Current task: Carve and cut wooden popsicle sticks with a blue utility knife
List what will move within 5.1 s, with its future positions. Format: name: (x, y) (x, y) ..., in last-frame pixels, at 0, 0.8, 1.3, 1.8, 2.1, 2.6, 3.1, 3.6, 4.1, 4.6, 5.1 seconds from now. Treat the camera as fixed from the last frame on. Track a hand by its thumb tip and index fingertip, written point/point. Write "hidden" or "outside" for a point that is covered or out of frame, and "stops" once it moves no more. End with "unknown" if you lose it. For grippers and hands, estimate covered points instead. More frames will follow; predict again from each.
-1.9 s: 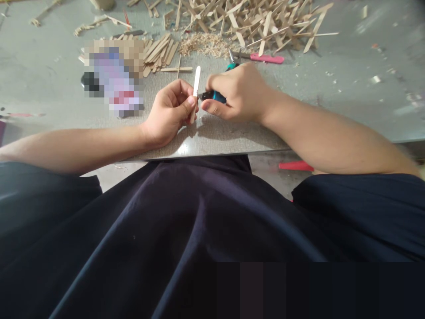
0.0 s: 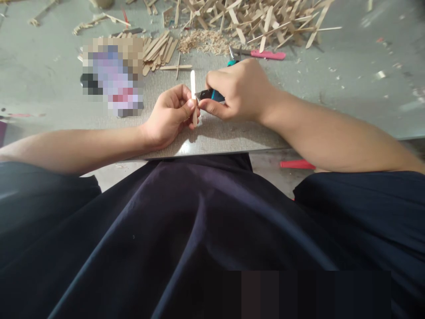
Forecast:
wooden popsicle stick: (194, 98) (194, 97) (198, 95) (201, 93) (196, 87) (199, 90) (200, 92) (199, 95) (200, 100) (204, 98) (200, 92)
blue utility knife: (216, 96) (218, 96) (205, 96) (206, 94) (207, 94) (207, 94) (208, 94) (207, 94) (206, 104) (211, 104) (209, 95)
left hand: (204, 96)/(187, 103) (205, 98)/(187, 102) (210, 101)/(186, 104) (208, 98)/(192, 101) (202, 94)/(186, 97) (206, 96)/(188, 99) (208, 99)/(190, 101) (208, 96)/(191, 103) (205, 111)/(186, 109) (209, 103)/(191, 105) (207, 94)/(188, 99)
right hand: (191, 108)/(206, 96) (193, 105)/(208, 103) (201, 104)/(223, 110) (205, 96)/(229, 109) (205, 100)/(229, 108) (202, 96)/(225, 105) (207, 96)/(228, 103) (203, 102)/(223, 104) (206, 105)/(228, 116) (208, 103)/(237, 116) (207, 99)/(229, 109)

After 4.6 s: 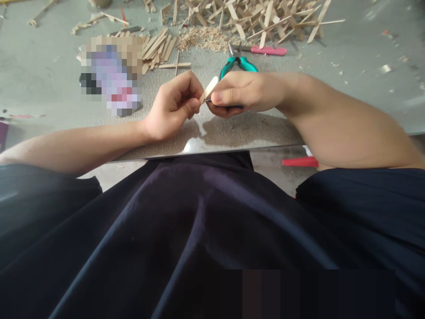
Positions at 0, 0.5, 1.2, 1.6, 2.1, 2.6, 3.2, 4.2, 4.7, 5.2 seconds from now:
wooden popsicle stick: (203, 96) (199, 90) (195, 101) (194, 99) (197, 97) (193, 91) (193, 89) (186, 75) (207, 127) (211, 154)
blue utility knife: (210, 102) (208, 93) (214, 99) (215, 98) (217, 94) (215, 90) (216, 90) (226, 96) (239, 69) (229, 82)
left hand: (208, 101)/(190, 103) (206, 92)/(187, 98) (206, 101)/(187, 106) (206, 103)/(185, 104) (206, 100)/(189, 103) (199, 91)/(186, 96) (203, 92)/(187, 95) (187, 74)/(185, 88) (206, 135)/(208, 132) (209, 152)/(214, 154)
right hand: (206, 101)/(236, 114) (205, 98)/(229, 107) (194, 108)/(214, 109) (191, 108)/(203, 100) (197, 107)/(216, 102) (191, 102)/(205, 93) (191, 102)/(207, 97) (208, 118)/(220, 103) (221, 84)/(235, 79) (213, 95)/(225, 90)

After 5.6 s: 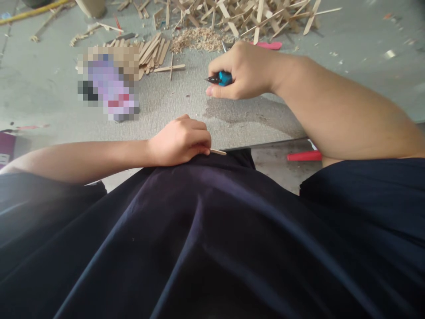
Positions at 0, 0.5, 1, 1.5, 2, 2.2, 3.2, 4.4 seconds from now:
wooden popsicle stick: (212, 151) (213, 128) (198, 118) (198, 126) (195, 125) (195, 125) (196, 131) (193, 129)
blue utility knife: (224, 79) (239, 48) (244, 36) (231, 52) (217, 53) (220, 55) (268, 66) (235, 110)
left hand: (206, 146)/(204, 151) (204, 122)/(205, 125) (192, 113)/(191, 116) (188, 157)/(202, 131) (192, 158)/(209, 135) (191, 158)/(210, 135) (190, 154)/(208, 132) (182, 141)/(199, 129)
right hand: (209, 93)/(220, 87) (212, 66)/(233, 58) (217, 55)/(238, 50) (208, 35)/(211, 58) (201, 62)/(193, 42) (213, 56)/(195, 36) (190, 113)/(197, 111) (194, 131)/(192, 123)

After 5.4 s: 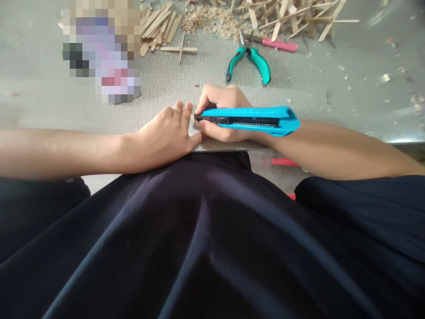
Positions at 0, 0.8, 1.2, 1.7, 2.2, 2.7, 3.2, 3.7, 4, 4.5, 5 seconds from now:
wooden popsicle stick: (195, 124) (200, 128) (201, 130) (203, 137) (198, 133) (199, 131) (199, 132) (199, 131) (199, 127) (197, 126) (198, 130)
blue utility knife: (247, 119) (261, 127) (259, 135) (253, 135) (247, 144) (248, 155) (248, 158) (254, 150) stops
left hand: (187, 136)/(196, 125) (184, 140)/(200, 127) (182, 137)/(199, 119) (179, 139)/(194, 122) (179, 137)/(193, 126) (184, 131)/(191, 130) (184, 132)/(192, 130) (183, 137)/(195, 128) (185, 143)/(191, 136) (193, 140)/(177, 140) (194, 153)/(195, 127)
right hand: (198, 129)/(200, 118) (211, 136)/(203, 130) (207, 135)/(202, 134) (205, 119)/(208, 130) (203, 135)/(210, 138) (207, 137)/(213, 143) (207, 138)/(214, 144) (209, 134)/(215, 138) (208, 131)/(215, 136) (207, 132)/(215, 137) (207, 135)/(212, 137)

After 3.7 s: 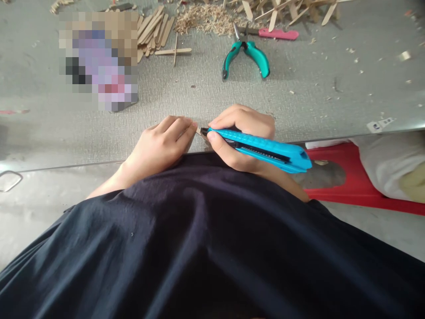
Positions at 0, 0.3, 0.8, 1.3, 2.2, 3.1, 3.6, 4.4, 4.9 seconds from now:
left hand: (184, 139)/(195, 129) (184, 145)/(191, 137) (192, 141)/(177, 142) (195, 154)/(195, 128) (186, 148)/(191, 136) (187, 147)/(189, 131) (188, 147)/(187, 132) stops

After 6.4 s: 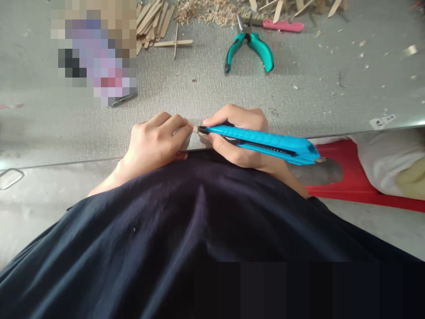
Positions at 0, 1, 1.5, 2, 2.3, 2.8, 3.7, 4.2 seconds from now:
blue utility knife: (259, 143) (258, 140) (255, 143) (258, 143) (260, 143) (259, 142) (249, 148) (289, 140)
left hand: (193, 146)/(188, 128) (192, 145)/(188, 127) (186, 137)/(190, 130) (184, 137)/(192, 133) (185, 135)/(190, 131) (185, 135)/(190, 131) (188, 135)/(188, 131) (187, 133)/(189, 131)

